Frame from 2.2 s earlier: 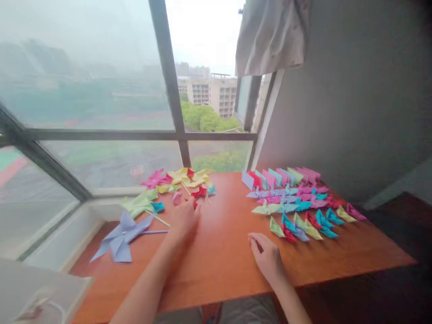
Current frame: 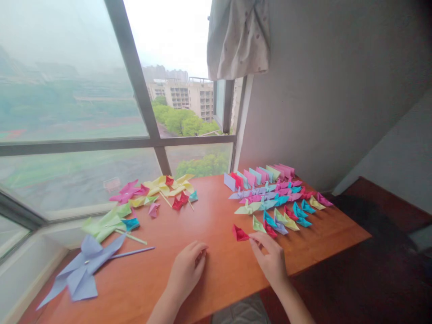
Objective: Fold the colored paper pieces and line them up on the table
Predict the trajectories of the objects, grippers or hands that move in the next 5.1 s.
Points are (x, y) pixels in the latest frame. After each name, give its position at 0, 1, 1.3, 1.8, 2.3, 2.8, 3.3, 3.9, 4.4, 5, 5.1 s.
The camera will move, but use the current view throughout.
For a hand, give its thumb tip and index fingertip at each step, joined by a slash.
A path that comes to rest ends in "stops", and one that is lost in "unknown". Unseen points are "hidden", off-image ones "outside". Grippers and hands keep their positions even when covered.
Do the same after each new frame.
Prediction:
red paper boat: (240, 234) (312, 218) stops
blue paper boat: (131, 224) (131, 224) (131, 224) (131, 224) (131, 224) (131, 224) (131, 224) (133, 225) (193, 242) (219, 250) (219, 248)
left hand: (204, 254)/(209, 252) (205, 253)/(209, 252) (204, 254)/(210, 252) (204, 254)/(210, 253) (197, 248)/(203, 245) (156, 212)/(155, 209) (127, 220)/(127, 217) (124, 226)/(126, 227) (182, 241)/(185, 244) (210, 251)/(213, 254) (210, 251)/(213, 254)
right hand: (254, 240)/(249, 239) (319, 222)/(317, 219) (319, 222)/(318, 219) (322, 221)/(321, 216) (244, 237)/(238, 234) (238, 240)/(232, 239) (239, 240)/(233, 239) (238, 240)/(233, 240) (235, 243)/(230, 243) (231, 247)/(229, 249) (231, 246)/(229, 250)

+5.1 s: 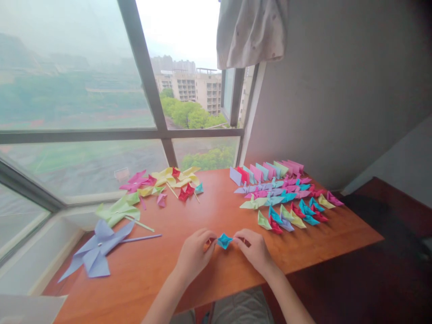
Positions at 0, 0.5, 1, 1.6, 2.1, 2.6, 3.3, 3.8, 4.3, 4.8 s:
blue paper boat: (224, 240) (223, 239) (288, 219) (334, 215) (332, 213) stops
pink paper boat: (161, 200) (161, 200) (161, 200) (161, 200) (161, 200) (161, 200) (161, 200) (164, 198) (173, 206) (176, 206)
left hand: (214, 242)/(217, 245) (212, 239)/(214, 241) (212, 240)/(216, 241) (212, 239)/(216, 238) (212, 239)/(217, 239) (213, 240)/(217, 239) (163, 205)/(164, 197) (169, 205)/(170, 195) (169, 205)/(168, 203) (176, 209)/(174, 207)
right hand: (236, 239)/(234, 242) (236, 237)/(234, 241) (302, 232)/(300, 232) (346, 220)/(346, 221) unknown

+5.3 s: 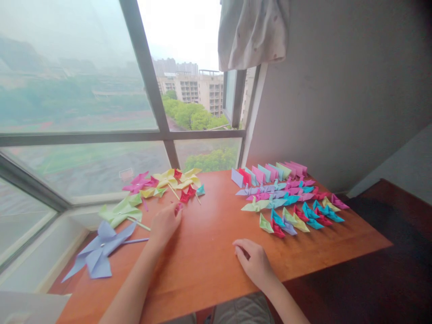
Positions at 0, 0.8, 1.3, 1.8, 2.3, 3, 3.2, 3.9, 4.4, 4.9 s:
pink paper boat: (179, 208) (222, 242) (227, 248) (228, 245) (314, 220) (347, 214) stops
left hand: (181, 208)/(179, 213) (214, 246)/(216, 251) (217, 250)/(222, 255) (212, 245)/(219, 238) (211, 243)/(216, 241) (210, 243)/(215, 242) (210, 243)/(215, 242) (210, 243)/(215, 242) (207, 233)/(212, 231) (186, 204)/(185, 199)
right hand: (239, 248)/(232, 247) (240, 245)/(235, 238) (239, 247)/(234, 244) (239, 245)/(235, 248) (331, 231)/(327, 228) (361, 220)/(357, 218) (355, 220)/(353, 218) (355, 217)/(356, 214) (281, 224)/(278, 218) (242, 242)/(237, 239)

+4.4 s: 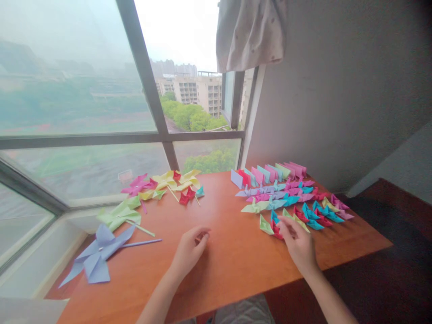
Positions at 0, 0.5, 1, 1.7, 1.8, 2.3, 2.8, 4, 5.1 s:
red paper boat: (184, 198) (184, 198) (184, 199) (211, 227) (219, 237) (227, 254) (254, 246) (280, 247) (279, 248)
left hand: (207, 236)/(211, 234) (185, 206)/(184, 201) (186, 205)/(186, 204) (200, 229)/(206, 230) (208, 237)/(214, 238) (215, 253)/(223, 253) (214, 246)/(219, 242) stops
right hand: (281, 225)/(278, 219) (243, 244)/(237, 241) (242, 244)/(236, 243) (242, 244)/(236, 242) (242, 245)/(236, 240) (237, 255)/(234, 256) (262, 257)/(260, 260) (288, 258)/(288, 259) (288, 260)/(286, 260)

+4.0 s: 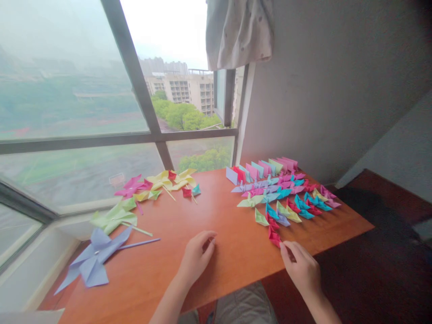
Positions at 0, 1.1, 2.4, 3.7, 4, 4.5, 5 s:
red paper boat: (187, 193) (187, 193) (187, 193) (189, 205) (217, 238) (218, 253) (223, 243)
left hand: (213, 241)/(217, 238) (213, 242)/(218, 240) (206, 233)/(210, 230) (179, 211)/(184, 209) (204, 242)/(211, 241) (205, 251)/(212, 244) (204, 250)/(211, 244)
right hand: (282, 247)/(282, 248) (282, 249)/(281, 249) (241, 252)/(236, 251) (235, 247)/(230, 248) (235, 245)/(231, 238) (232, 249)/(229, 252) (235, 249)/(233, 255)

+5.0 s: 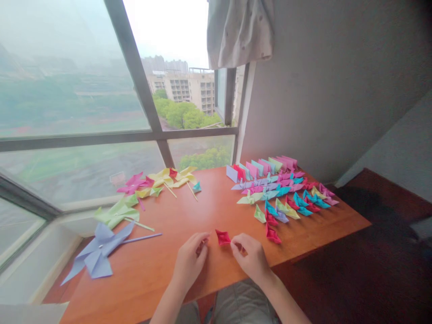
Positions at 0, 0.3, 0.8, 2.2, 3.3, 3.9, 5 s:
red paper boat: (223, 238) (267, 227) (283, 230) stops
light teal paper boat: (196, 187) (196, 187) (196, 187) (196, 187) (196, 187) (200, 197) (217, 221)
left hand: (205, 245)/(211, 239) (205, 245)/(211, 240) (206, 245)/(211, 241) (206, 245)/(211, 241) (188, 196)/(190, 190) (195, 196)/(199, 197) (207, 223)/(212, 224)
right hand: (235, 244)/(233, 250) (280, 240)/(277, 240) (292, 239)/(292, 239) (277, 247)/(272, 246) (236, 244)/(231, 247) (236, 243)/(231, 247) (238, 240)/(233, 237)

